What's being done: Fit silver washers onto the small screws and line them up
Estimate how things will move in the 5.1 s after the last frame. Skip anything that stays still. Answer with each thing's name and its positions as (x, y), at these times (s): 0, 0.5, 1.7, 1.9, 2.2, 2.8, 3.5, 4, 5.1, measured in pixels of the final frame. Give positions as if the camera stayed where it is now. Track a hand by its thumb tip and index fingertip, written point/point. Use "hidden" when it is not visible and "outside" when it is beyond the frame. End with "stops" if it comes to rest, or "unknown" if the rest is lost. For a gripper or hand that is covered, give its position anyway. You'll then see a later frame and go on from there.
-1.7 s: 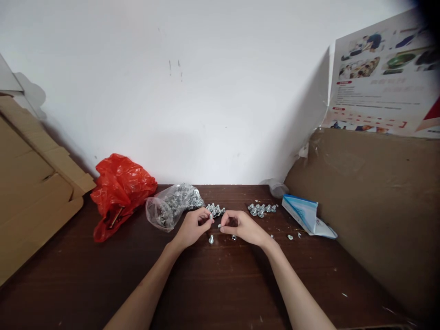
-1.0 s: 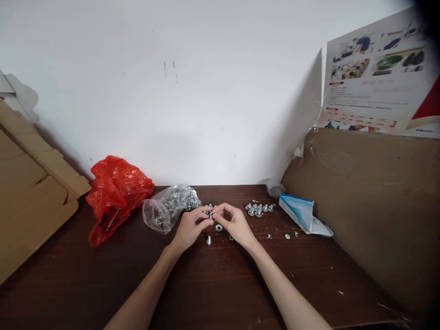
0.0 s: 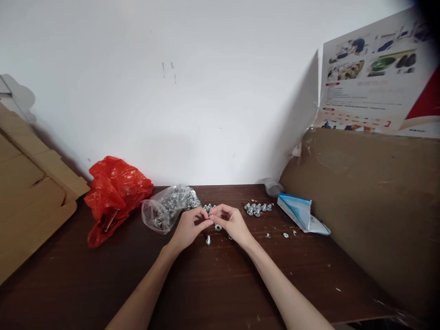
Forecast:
flat silver washer: hidden hidden (198, 212) (199, 213) (202, 215) (202, 217) (202, 217) (204, 218) hidden
small silver nut: hidden (231, 234) (224, 221) (218, 213) (210, 214) (209, 214) (208, 215) hidden (209, 217)
left hand: (212, 221)/(209, 221) (202, 213)/(205, 212) (202, 212)/(206, 211) (202, 214)/(206, 211) (205, 217)/(208, 217) (206, 216)/(209, 216) stops
right hand: (210, 216)/(210, 214) (234, 227)/(225, 226) (228, 225)/(223, 225) (220, 215)/(217, 214) (211, 215)/(209, 213) (212, 215)/(207, 213) (211, 214)/(207, 215) (212, 211)/(216, 224) (210, 216)/(213, 216)

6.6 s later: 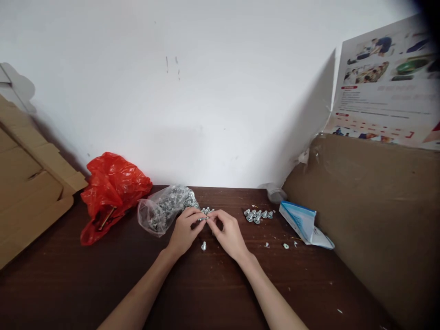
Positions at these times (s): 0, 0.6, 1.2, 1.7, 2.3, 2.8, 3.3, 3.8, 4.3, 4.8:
right hand: (209, 218)/(207, 217) (216, 209)/(211, 215) (211, 214)/(210, 221) (209, 216)/(210, 225) (209, 216)/(211, 224) (212, 215)/(213, 224) (211, 214)/(212, 226) (209, 217)/(211, 227) stops

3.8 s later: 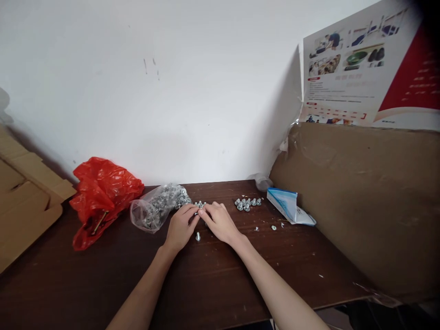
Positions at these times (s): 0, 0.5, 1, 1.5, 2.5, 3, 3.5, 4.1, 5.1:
left hand: (199, 214)/(203, 211) (200, 214)/(203, 212) (200, 215)/(203, 212) (199, 214)/(202, 212) (200, 217)/(205, 214) (199, 219)/(203, 219) (199, 218)/(203, 219) (199, 219)/(200, 223) (201, 219)/(203, 221)
right hand: (200, 210)/(204, 220) (200, 210)/(205, 222) (200, 210)/(206, 221) (209, 214)/(211, 217) (205, 217)/(206, 217) (204, 219)/(203, 220) (199, 217)/(201, 218) (198, 215)/(203, 219) (201, 218)/(200, 218)

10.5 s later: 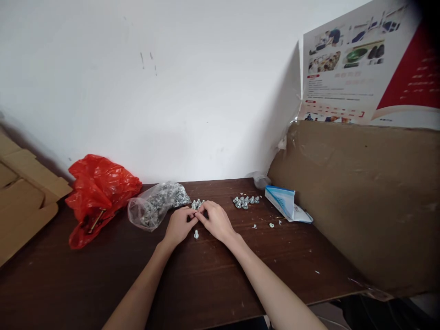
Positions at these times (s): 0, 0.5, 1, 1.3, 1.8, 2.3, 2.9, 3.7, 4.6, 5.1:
left hand: (198, 217)/(199, 220) (197, 217)/(199, 220) (198, 217)/(199, 219) (197, 217)/(197, 221) (195, 214)/(198, 213) (195, 214)/(198, 214) (193, 204)/(194, 207) (195, 206)/(194, 203) stops
right hand: (198, 213)/(201, 215) (198, 213)/(200, 214) (199, 214)/(199, 215) (197, 212)/(201, 215) (198, 213)/(197, 214) (200, 214)/(195, 211) (202, 208)/(197, 206) (200, 209)/(198, 209) (200, 206)/(199, 211) (199, 209)/(200, 207)

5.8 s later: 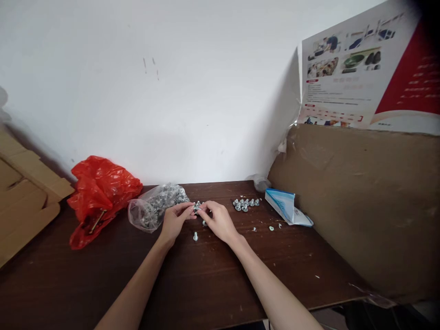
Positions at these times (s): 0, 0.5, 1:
left hand: (195, 207)/(194, 204) (197, 212)/(198, 204) (195, 215)/(200, 211)

